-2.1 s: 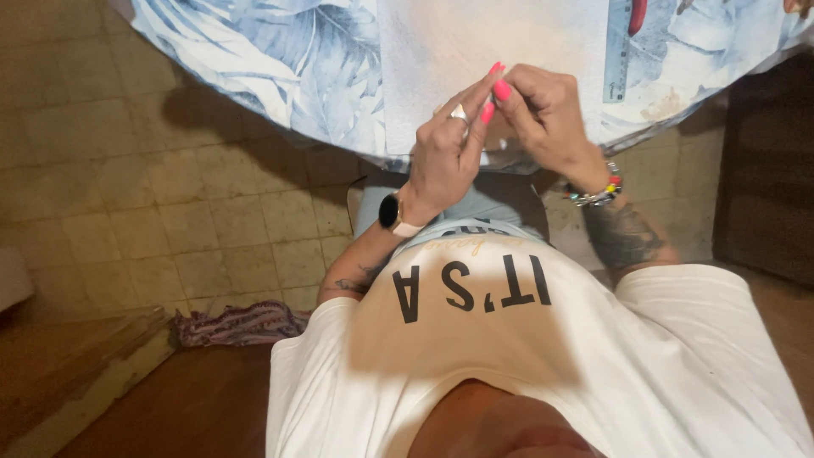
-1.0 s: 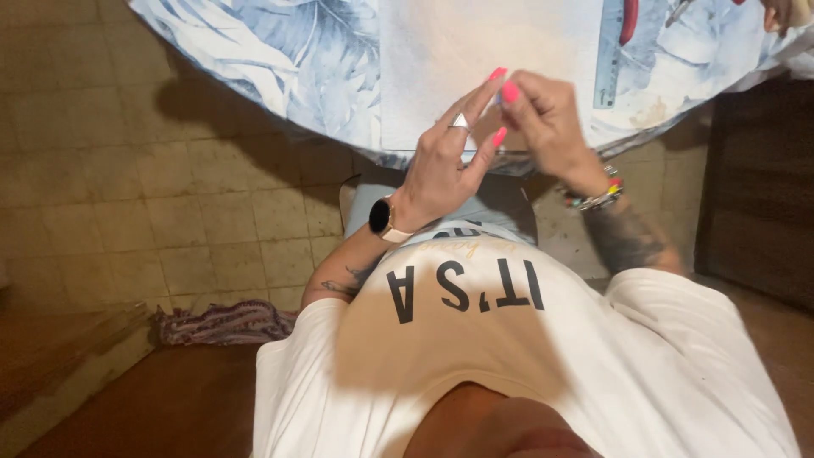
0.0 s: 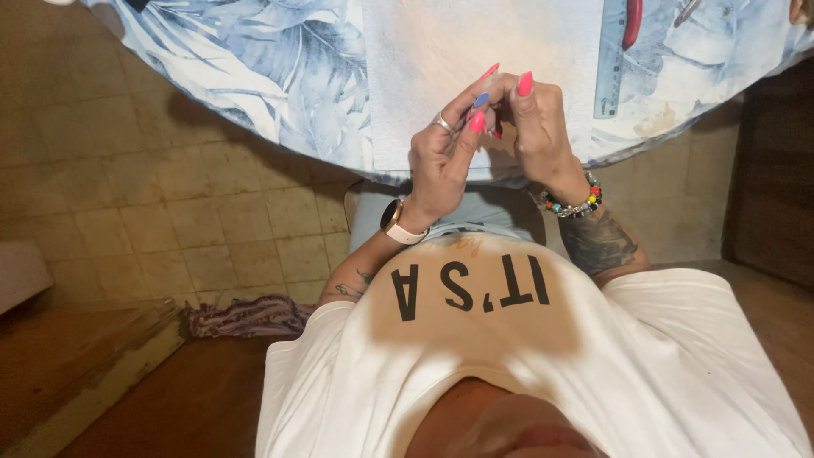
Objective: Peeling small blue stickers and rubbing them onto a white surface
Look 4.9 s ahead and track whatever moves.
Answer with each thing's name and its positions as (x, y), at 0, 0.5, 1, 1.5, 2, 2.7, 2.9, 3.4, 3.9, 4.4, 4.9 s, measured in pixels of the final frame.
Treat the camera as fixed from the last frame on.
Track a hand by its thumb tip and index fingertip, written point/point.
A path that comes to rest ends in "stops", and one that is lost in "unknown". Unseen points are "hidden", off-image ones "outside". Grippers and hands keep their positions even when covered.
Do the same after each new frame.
small blue petal-shaped piece: (482, 100) (474, 106) (436, 16) outside outside outside outside (430, 20) (454, 53) (475, 82) (465, 94)
left hand: (481, 121)/(487, 79) (476, 123)/(481, 79) (423, 140)/(406, 41) (346, 19)/outside outside outside outside (411, 0)/(404, 41) (466, 79)/(464, 85) (470, 97)/(486, 84) (451, 119)/(462, 82)
right hand: (522, 82)/(478, 119) (479, 95)/(472, 119) (416, 67)/(415, 58) outside outside outside outside (443, 7)/(450, 0) (482, 77)/(488, 98) (480, 70)/(473, 97) (472, 90)/(458, 100)

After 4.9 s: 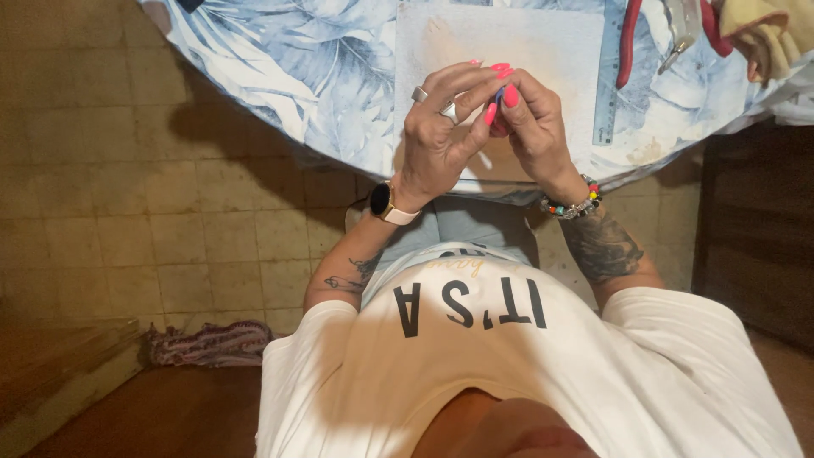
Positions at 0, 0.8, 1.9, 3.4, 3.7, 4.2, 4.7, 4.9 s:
small blue petal-shaped piece: (500, 95) hidden hidden hidden hidden hidden hidden (514, 105)
left hand: (489, 113)/(500, 82) (472, 170)/(469, 133) (470, 169)/(470, 136) (477, 151)/(478, 115) (478, 159)/(475, 124) (478, 159)/(476, 127) (489, 154)/(482, 111) (508, 138)/(511, 92)

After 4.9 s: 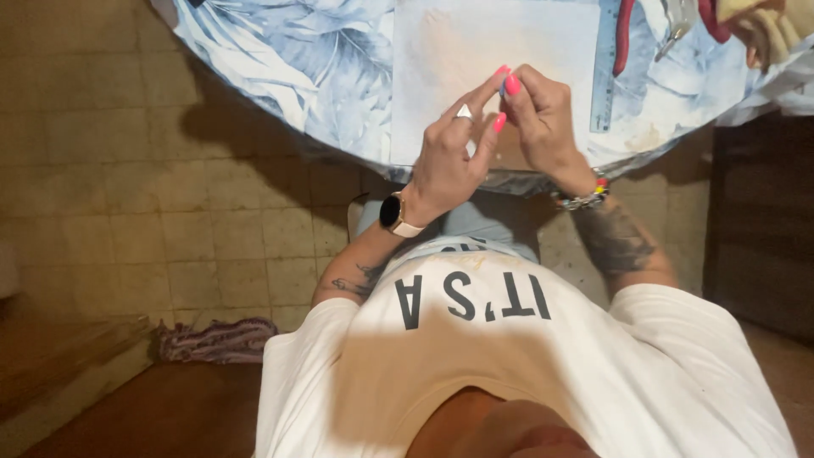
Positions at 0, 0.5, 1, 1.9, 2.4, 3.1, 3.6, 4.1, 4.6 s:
small blue petal-shaped piece: (504, 89) (501, 94) (498, 99) (476, 113) hidden hidden (482, 100) (480, 100) hidden
left hand: (497, 120)/(498, 73) (490, 111)/(496, 71) (498, 119)/(501, 74) (476, 125)/(484, 103) (469, 159)/(466, 126) (472, 165)/(465, 128) (473, 126)/(475, 88) (477, 118)/(484, 81) (456, 152)/(456, 120)
right hand: (509, 82)/(514, 113) (498, 81)/(484, 103) (506, 91)/(493, 115) (481, 104)/(484, 125) (493, 118)/(506, 125) (541, 118)/(551, 121) (489, 92)/(487, 116) (486, 94)/(483, 117) (462, 94)/(480, 100)

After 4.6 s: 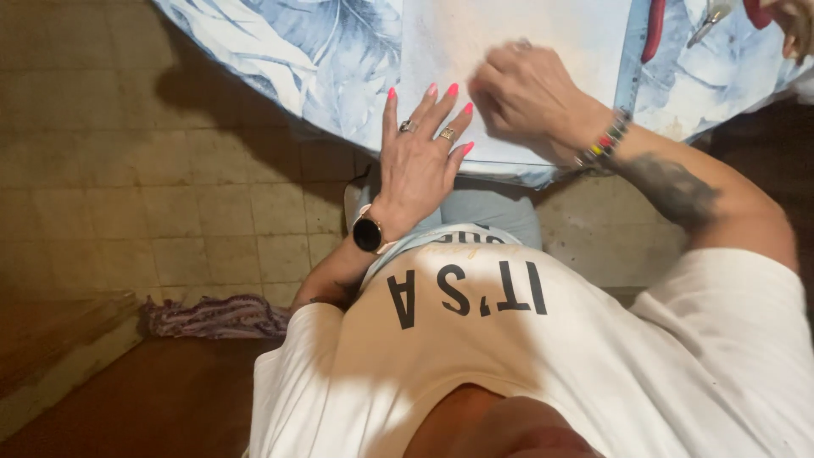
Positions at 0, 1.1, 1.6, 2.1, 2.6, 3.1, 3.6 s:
left hand: (468, 146)/(471, 110) (484, 164)/(467, 109) (497, 125)/(485, 77) (515, 114)/(528, 74) (508, 102)/(519, 96) (503, 115)/(513, 86) (500, 119)/(511, 86)
right hand: (478, 82)/(497, 89) (466, 58)/(482, 64) (521, 79)/(533, 106) (527, 87)/(506, 103) (521, 101)/(496, 112) (526, 98)/(505, 124) (519, 95)/(496, 109)

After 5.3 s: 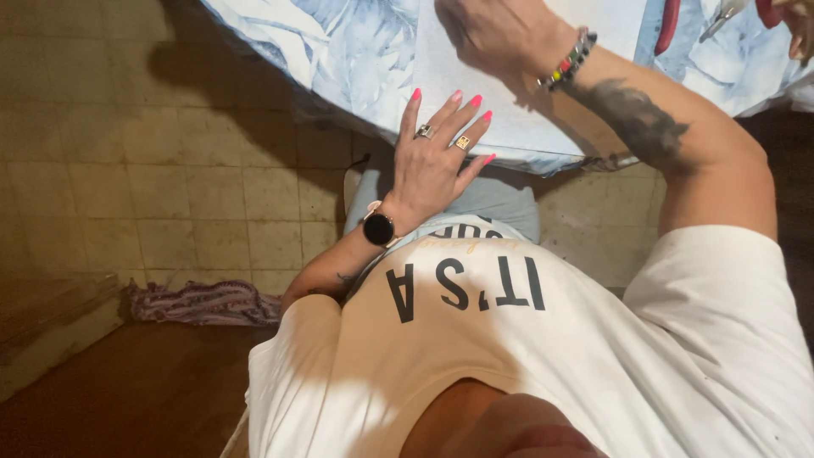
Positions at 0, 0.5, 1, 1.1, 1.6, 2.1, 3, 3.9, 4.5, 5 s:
small blue petal-shaped piece: hidden hidden hidden hidden hidden (526, 85) (522, 98) (517, 103) stops
left hand: (492, 151)/(488, 121) (496, 160)/(487, 122) (494, 161)/(488, 123) (507, 158)/(499, 118) (523, 108)/(546, 69) (523, 107)/(532, 70) (517, 110)/(531, 84) (511, 115)/(515, 90) (508, 113)/(516, 89) (506, 117)/(502, 84)
right hand: (449, 5)/(463, 22) (483, 103)/(499, 103) (539, 126)/(552, 123) (550, 101)/(572, 109) (536, 76)/(518, 98) (542, 82)/(510, 97) (540, 87)/(510, 105) (526, 97)/(513, 114) (519, 98)/(513, 121) (518, 98)/(516, 123)

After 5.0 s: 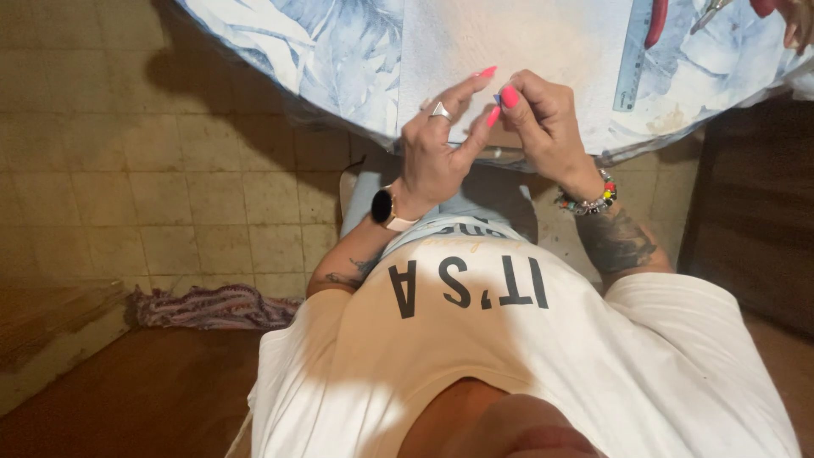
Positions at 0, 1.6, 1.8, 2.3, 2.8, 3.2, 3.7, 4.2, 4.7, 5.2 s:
small blue petal-shaped piece: (499, 99) hidden hidden (517, 89) (517, 87) (512, 91) (506, 89) (494, 85) stops
left hand: (492, 113)/(487, 79) (480, 150)/(469, 105) (479, 151)/(470, 107) (492, 107)/(502, 73) (507, 101)/(520, 78) (502, 96)/(504, 71) (505, 103)/(507, 84) (491, 95)/(496, 76) stops
right hand: (504, 92)/(504, 118) (452, 49)/(471, 53) (523, 113)/(533, 101) (529, 85)/(523, 107) (525, 85)/(520, 105) (521, 89)/(508, 112) (513, 102)/(495, 109) (511, 94)/(512, 81) (503, 94)/(503, 90) (501, 91)/(498, 91)

